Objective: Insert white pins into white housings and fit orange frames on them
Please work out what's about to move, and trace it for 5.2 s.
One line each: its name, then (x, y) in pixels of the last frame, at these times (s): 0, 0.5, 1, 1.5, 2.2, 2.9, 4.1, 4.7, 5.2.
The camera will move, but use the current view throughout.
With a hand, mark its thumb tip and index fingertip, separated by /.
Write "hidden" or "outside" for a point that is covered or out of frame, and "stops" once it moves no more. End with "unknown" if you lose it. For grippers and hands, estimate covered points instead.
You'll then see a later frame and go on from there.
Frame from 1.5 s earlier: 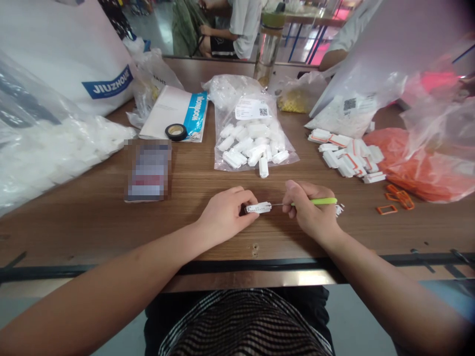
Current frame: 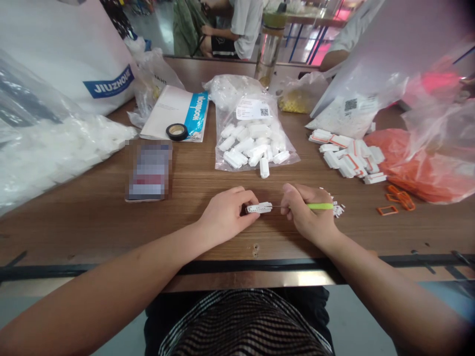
right hand: (285, 187)/(286, 213) (287, 185)/(288, 210) (278, 193)/(287, 216) (286, 186)/(289, 212) (281, 194)/(289, 219) (285, 190)/(291, 216) (288, 188)/(290, 213) (286, 189)/(290, 215) (279, 188)/(287, 213)

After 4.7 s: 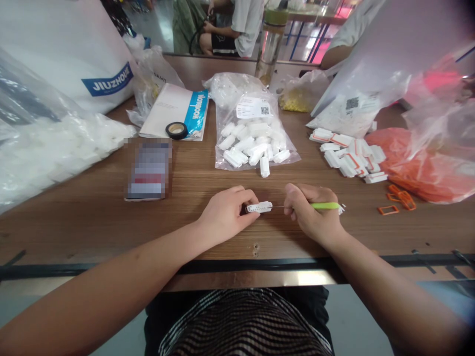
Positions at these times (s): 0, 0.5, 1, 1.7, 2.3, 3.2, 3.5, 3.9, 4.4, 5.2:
green-handled pick tool: (313, 206) (305, 203) (317, 202) (312, 201) (315, 205) (317, 203) (315, 204) (304, 208) (310, 205) (352, 199)
right hand: (287, 188)/(291, 214) (280, 187)/(288, 213) (289, 183)/(291, 210) (287, 183)/(290, 209) (291, 186)/(294, 212) (291, 185)/(293, 212) (288, 186)/(291, 213) (278, 191)/(288, 215) (285, 188)/(292, 215) (352, 195)/(337, 191)

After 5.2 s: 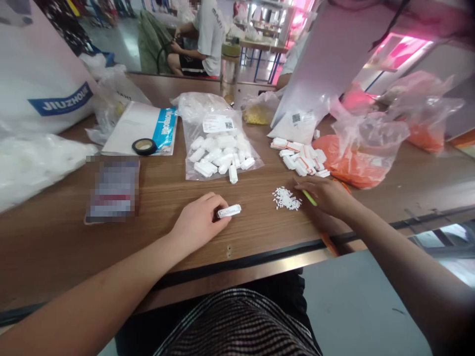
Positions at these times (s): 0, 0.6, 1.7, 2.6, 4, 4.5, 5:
white plastic connector housing: (229, 211) (228, 211) (231, 201) stops
orange plastic frame: (331, 199) (331, 199) (325, 190) (231, 191) (234, 200) stops
left hand: (226, 217)/(225, 214) (228, 216)/(233, 208) (231, 208)/(233, 203) (228, 206)/(232, 189) (231, 210)/(232, 191) stops
right hand: (305, 190)/(295, 189) (337, 192)/(334, 192) (328, 183)/(329, 181) (242, 209)/(233, 206) (235, 205)/(234, 189) (233, 201)/(235, 196) (236, 200)/(236, 195)

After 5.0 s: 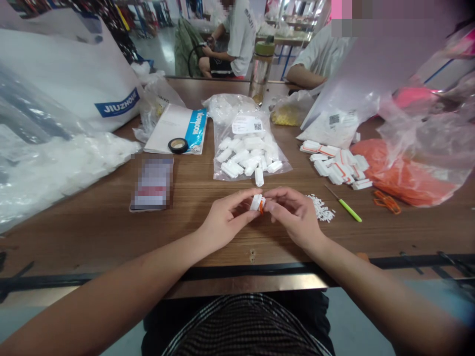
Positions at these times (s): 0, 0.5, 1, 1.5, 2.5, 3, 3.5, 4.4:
white plastic connector housing: (258, 203) (258, 205) (251, 196) (250, 196) (253, 198) (253, 200) (251, 199) (256, 207)
orange plastic frame: (262, 206) (258, 201) (254, 196) (253, 196) (253, 198) (253, 201) (251, 199) (256, 203)
left hand: (259, 214)/(261, 192) (261, 216)/(262, 193) (257, 206)/(253, 184) (256, 204)/(252, 185) (252, 202)/(254, 184) (252, 205)/(257, 185) (252, 209)/(254, 184) (253, 207)/(264, 191)
right hand: (265, 206)/(265, 200) (262, 208)/(266, 204) (260, 205)/(260, 209) (259, 210)/(260, 212) (259, 205)/(259, 208) (258, 207)/(259, 207) (257, 210)/(258, 208) (260, 205)/(262, 209)

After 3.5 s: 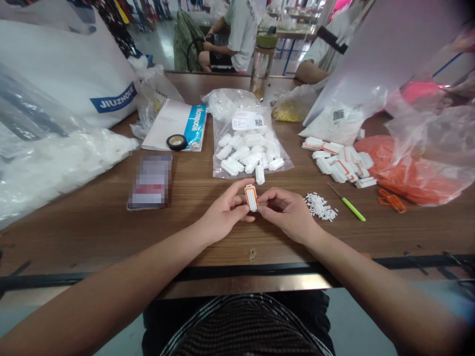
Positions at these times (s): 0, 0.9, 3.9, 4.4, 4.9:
white plastic connector housing: (252, 198) (257, 206) (387, 151) hidden hidden
orange plastic frame: (252, 198) (257, 202) (387, 150) hidden hidden
left hand: (253, 208)/(255, 182) (254, 206)/(264, 189) (252, 207)/(253, 204) stops
right hand: (257, 209)/(258, 207) (261, 203)/(263, 208) (389, 143)/(380, 146) (350, 177)/(371, 152) (341, 181)/(344, 172)

